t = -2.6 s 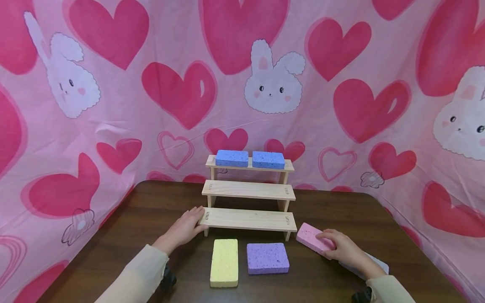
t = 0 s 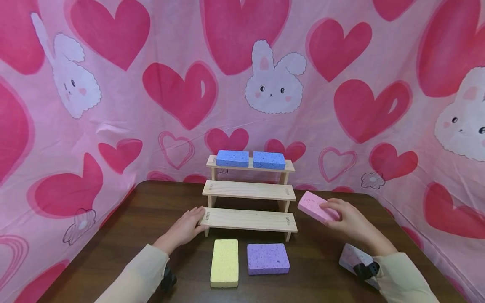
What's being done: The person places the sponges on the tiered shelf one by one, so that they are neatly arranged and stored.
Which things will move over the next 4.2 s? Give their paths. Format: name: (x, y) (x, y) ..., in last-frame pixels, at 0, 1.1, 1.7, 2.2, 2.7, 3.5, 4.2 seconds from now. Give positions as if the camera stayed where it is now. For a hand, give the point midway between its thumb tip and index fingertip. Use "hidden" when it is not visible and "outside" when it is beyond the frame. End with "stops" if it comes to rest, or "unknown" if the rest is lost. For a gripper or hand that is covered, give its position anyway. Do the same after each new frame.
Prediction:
pink sponge: (319, 209) (298, 195) (286, 192) (273, 192) (259, 191) (239, 189) (232, 188)
right hand: (324, 216) (302, 203) (290, 200) (277, 200) (263, 198) (241, 195) (234, 193)

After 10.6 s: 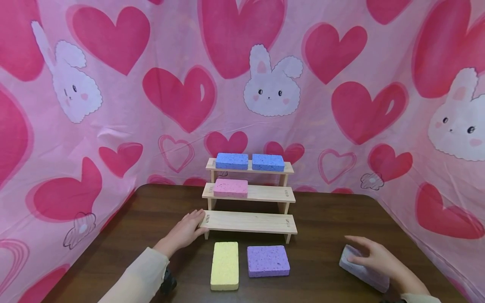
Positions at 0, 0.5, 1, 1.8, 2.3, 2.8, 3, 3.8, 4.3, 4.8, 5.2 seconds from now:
gray sponge: (365, 268) (365, 268) (362, 266) (347, 247) (338, 237) (325, 225) (318, 221) (296, 204) (285, 196) (276, 193) (272, 193)
right hand: (350, 251) (354, 263) (352, 261) (339, 242) (330, 233) (318, 222) (311, 218) (289, 203) (277, 194) (267, 193) (263, 193)

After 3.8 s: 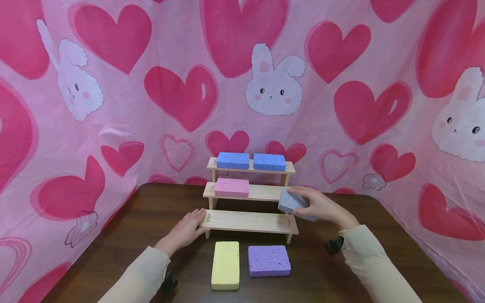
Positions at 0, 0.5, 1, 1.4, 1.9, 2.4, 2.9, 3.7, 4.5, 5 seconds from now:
gray sponge: (298, 205) (286, 196) (277, 193) (273, 192) (271, 193) stops
right hand: (291, 203) (278, 194) (268, 192) (264, 193) (263, 194) (269, 197) (271, 195) (270, 193) (280, 192) (285, 202)

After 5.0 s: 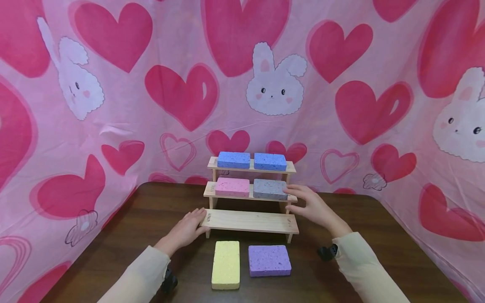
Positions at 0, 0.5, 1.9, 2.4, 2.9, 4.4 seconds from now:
purple sponge: (270, 260) (270, 260) (270, 260) (270, 261) (269, 260) (265, 243)
right hand: (286, 202) (282, 220) (271, 265) (273, 270) (273, 269) (268, 252)

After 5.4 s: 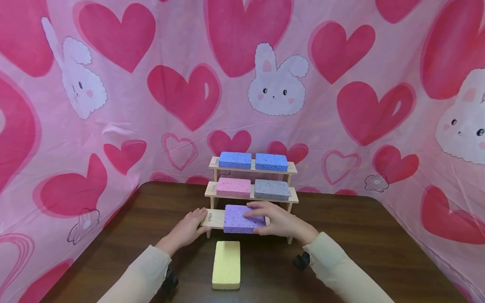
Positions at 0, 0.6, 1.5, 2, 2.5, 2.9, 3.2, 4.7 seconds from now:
purple sponge: (245, 219) (238, 216) (233, 217) stops
right hand: (248, 226) (241, 222) (235, 223) unknown

